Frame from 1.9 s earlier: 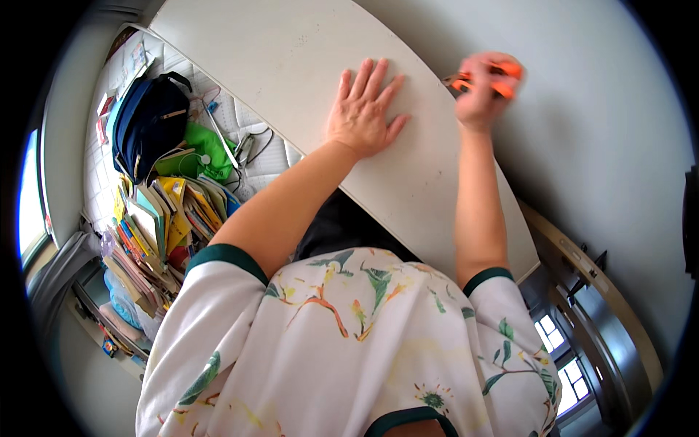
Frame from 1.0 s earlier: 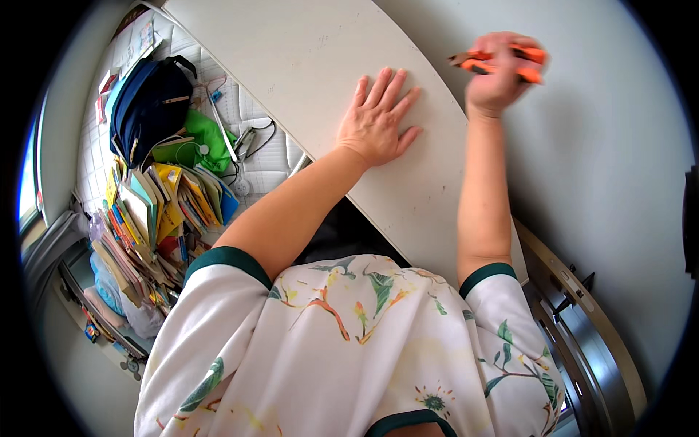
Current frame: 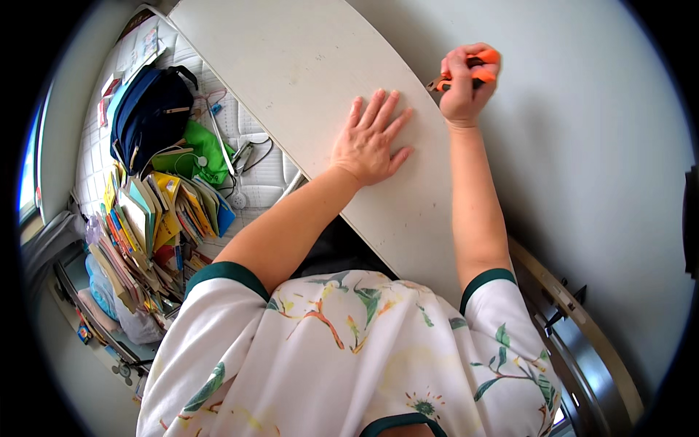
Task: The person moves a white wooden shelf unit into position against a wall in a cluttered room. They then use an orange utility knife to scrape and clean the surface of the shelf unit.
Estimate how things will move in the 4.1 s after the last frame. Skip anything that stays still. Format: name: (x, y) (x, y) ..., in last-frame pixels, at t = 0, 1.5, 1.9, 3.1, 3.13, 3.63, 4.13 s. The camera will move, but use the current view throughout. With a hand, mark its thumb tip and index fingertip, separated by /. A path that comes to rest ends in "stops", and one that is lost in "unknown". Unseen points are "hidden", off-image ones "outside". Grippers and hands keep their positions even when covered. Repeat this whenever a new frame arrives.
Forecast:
orange and black pliers: (464, 72) (446, 17) outside (367, 3) (366, 2) (399, 33) outside
left hand: (409, 148)/(409, 108) (411, 149)/(409, 109) (414, 152)/(412, 113) (412, 151)/(412, 117) (410, 150)/(411, 118) outside outside
right hand: (458, 54)/(469, 52) outside outside outside outside (401, 16)/(399, 12) outside

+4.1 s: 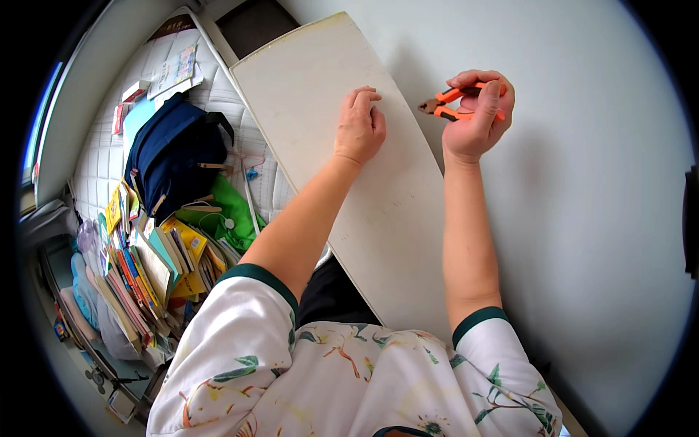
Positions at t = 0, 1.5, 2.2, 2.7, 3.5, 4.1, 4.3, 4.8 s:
orange and black pliers: (463, 103) (406, 48) (396, 13) (376, 7) outside outside (407, 4) (433, 285)
left hand: (375, 112)/(380, 101) (380, 119)/(382, 115) (378, 117)/(381, 111) (380, 122)/(383, 116) (381, 123)/(385, 120) (382, 119)/(386, 117) (382, 119)/(386, 116) (378, 112)/(384, 110)
right hand: (486, 81)/(475, 78) (404, 33)/(402, 34) outside outside outside outside outside (427, 279)/(432, 271)

